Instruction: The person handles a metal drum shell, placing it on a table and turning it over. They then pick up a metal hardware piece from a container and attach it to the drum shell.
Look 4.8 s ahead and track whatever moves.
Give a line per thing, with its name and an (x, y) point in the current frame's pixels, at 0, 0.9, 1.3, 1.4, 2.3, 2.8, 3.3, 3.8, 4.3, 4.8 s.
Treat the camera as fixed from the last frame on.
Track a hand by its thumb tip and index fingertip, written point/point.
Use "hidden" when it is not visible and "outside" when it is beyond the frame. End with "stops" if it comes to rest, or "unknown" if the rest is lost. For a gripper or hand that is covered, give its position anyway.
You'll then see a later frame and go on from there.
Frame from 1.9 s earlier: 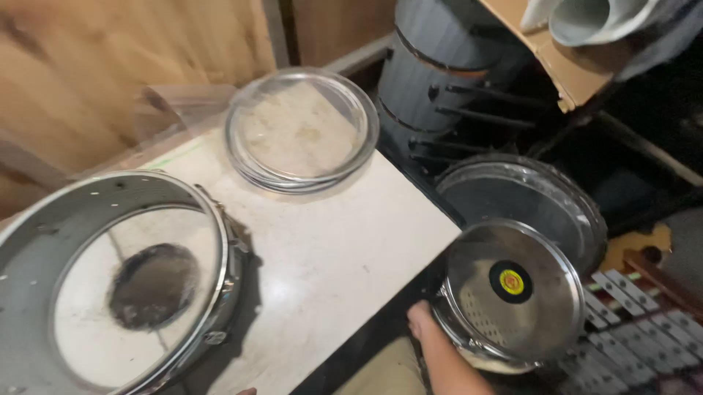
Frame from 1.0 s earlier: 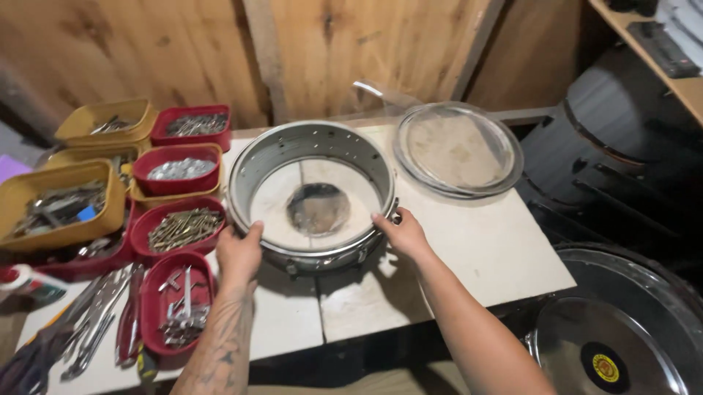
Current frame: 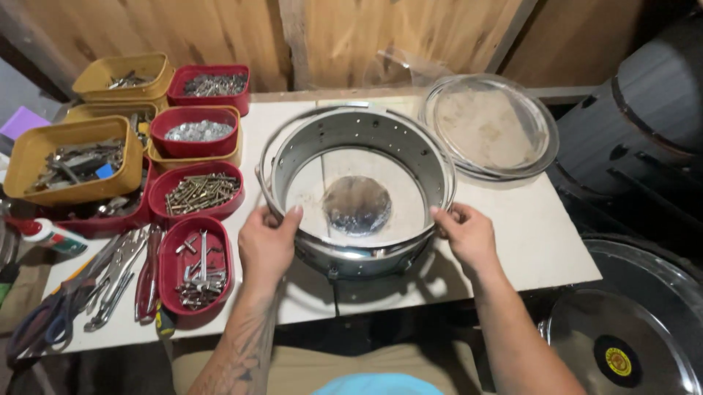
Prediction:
grey metal drum shell: (357, 197) (357, 197) (357, 197) (357, 197) (360, 187) (355, 181) (352, 178) stops
chrome drum hoop: (355, 179) (429, 169) (540, 215) (534, 215) (505, 217) stops
clear plastic sheet: (406, 70) (406, 70) (406, 70) (406, 70) (406, 70) (401, 64) (421, 41) (481, 88) (383, 81) (383, 81)
left hand: (299, 210)/(278, 211) (372, 223)/(345, 199) (496, 254)/(459, 214) (498, 254)/(465, 225) (375, 216)/(360, 197) (373, 214)/(360, 208) (371, 221)/(358, 207) (371, 224)/(358, 206) (371, 221)/(359, 205) (322, 193)/(311, 176)
right hand: (433, 214)/(440, 223) (500, 238)/(509, 225) (581, 292)/(587, 282) (576, 287)/(582, 279) (444, 141)/(447, 129) (400, 95)/(408, 85) (482, 38)/(480, 21) (448, 115)/(470, 112) (407, 91)/(413, 94) (450, 161)/(450, 161)

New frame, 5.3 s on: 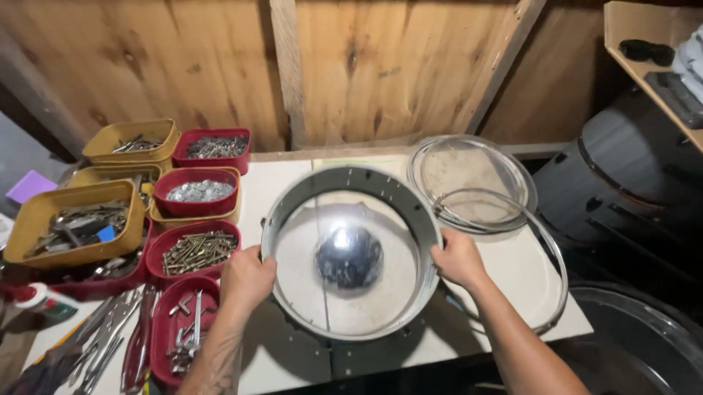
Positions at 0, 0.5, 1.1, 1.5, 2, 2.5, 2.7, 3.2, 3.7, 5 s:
grey metal drum shell: (351, 252) (332, 210) (314, 230) (331, 256) (339, 274) (376, 264) stops
left hand: (270, 256)/(266, 255) (244, 253)/(230, 226) (268, 316)/(231, 303) (229, 302)/(189, 266) (273, 323)/(255, 316) (354, 369)/(344, 344) (322, 315)/(316, 289) (321, 308)/(324, 269) (324, 305)/(321, 271) (332, 307)/(321, 277)
right hand: (432, 244)/(430, 234) (412, 230)/(423, 206) (419, 219)/(408, 203) (417, 222)/(411, 205) (409, 329)/(399, 289) (457, 293)/(451, 288) (465, 284)/(455, 303) (475, 281)/(450, 267) (475, 281)/(450, 272) (473, 282)/(446, 273)

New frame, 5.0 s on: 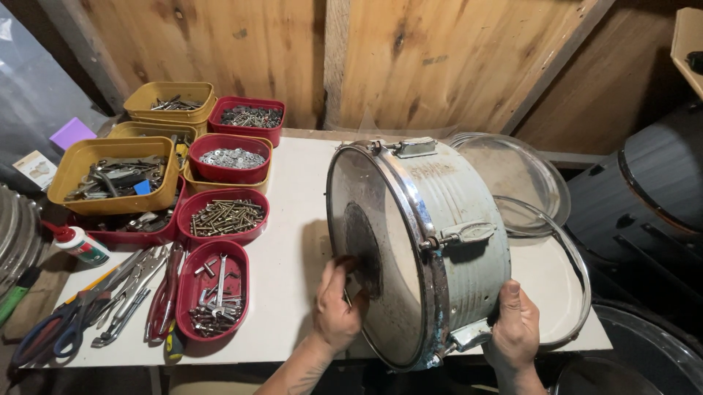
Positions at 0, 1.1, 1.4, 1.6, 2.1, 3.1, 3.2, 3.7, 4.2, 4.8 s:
left hand: (361, 290)/(352, 260) (362, 291)/(347, 252) (364, 290)/(345, 248) (364, 289)/(355, 250) (366, 293)/(346, 249) (377, 283)/(352, 243) (379, 281)/(354, 242) (350, 275)/(329, 235) (368, 286)/(330, 239) (352, 285)/(358, 255)
right hand: (513, 282)/(483, 271) (513, 283)/(483, 267) (513, 283)/(483, 269) (513, 282)/(483, 270) (508, 283)/(478, 283) (507, 283)/(471, 283) (506, 283)/(473, 288) stops

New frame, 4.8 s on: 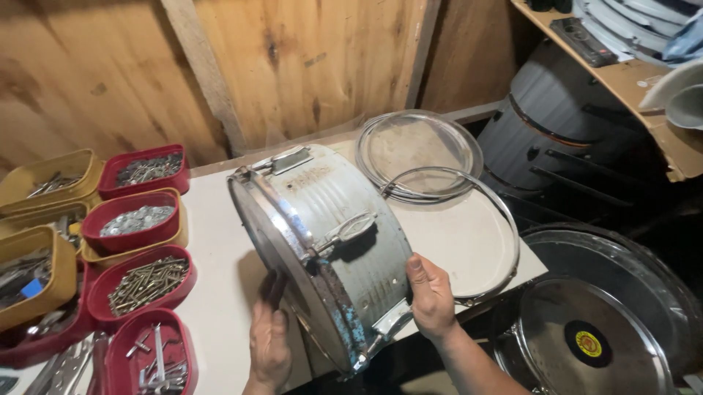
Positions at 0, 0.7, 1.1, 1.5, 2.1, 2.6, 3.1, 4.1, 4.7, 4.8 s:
grey metal drum shell: (324, 257) (331, 255) (336, 254) (334, 254) (335, 255) (335, 256) (335, 256) (322, 251) (288, 275) (288, 274)
left hand: (277, 312)/(279, 278) (287, 313)/(262, 270) (303, 315)/(268, 276) (305, 316)/(274, 277) (305, 319)/(277, 280) (286, 313)/(284, 281) (290, 316)/(276, 279) (268, 333)/(255, 312) (181, 369)/(162, 358) (205, 353)/(188, 341)
right hand: (413, 259)/(395, 276) (418, 257)/(396, 266) (421, 256)/(397, 253) (419, 257)/(396, 247) (418, 257)/(395, 247) (419, 258)/(394, 245) (420, 257)/(396, 250) (361, 284)/(372, 260) (311, 358)/(323, 331) (314, 349)/(324, 331)

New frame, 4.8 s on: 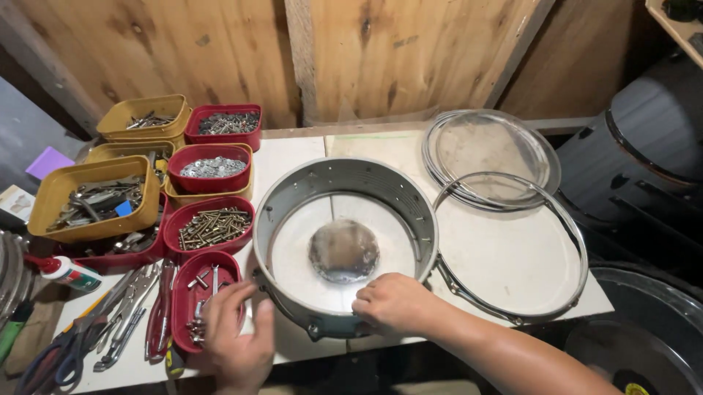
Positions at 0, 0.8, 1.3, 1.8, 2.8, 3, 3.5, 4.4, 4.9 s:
left hand: (265, 301)/(252, 286) (339, 259)/(328, 245) stops
right hand: (358, 324)/(370, 309) (450, 281)/(457, 277) (451, 289)/(464, 281) stops

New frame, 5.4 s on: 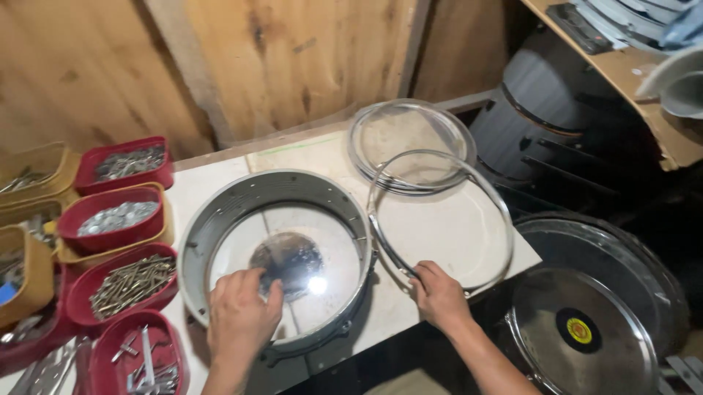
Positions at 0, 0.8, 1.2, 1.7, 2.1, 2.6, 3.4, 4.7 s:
chrome drum hoop: (439, 223) (360, 211) (460, 216) (440, 220) (439, 219) (433, 221) stops
left hand: (278, 284)/(264, 274) (227, 283)/(220, 273) (238, 278)/(227, 273) (148, 293)/(166, 285) (133, 325)/(143, 320) (237, 327)/(175, 328) (224, 321)/(223, 344) (234, 324)/(228, 344)
right hand: (412, 280)/(412, 271) (369, 306)/(359, 291) (426, 279)/(427, 270) (409, 272)/(412, 261) (404, 278)/(411, 259) (374, 257)/(378, 245) (341, 279)/(369, 275) (380, 277)/(374, 285)

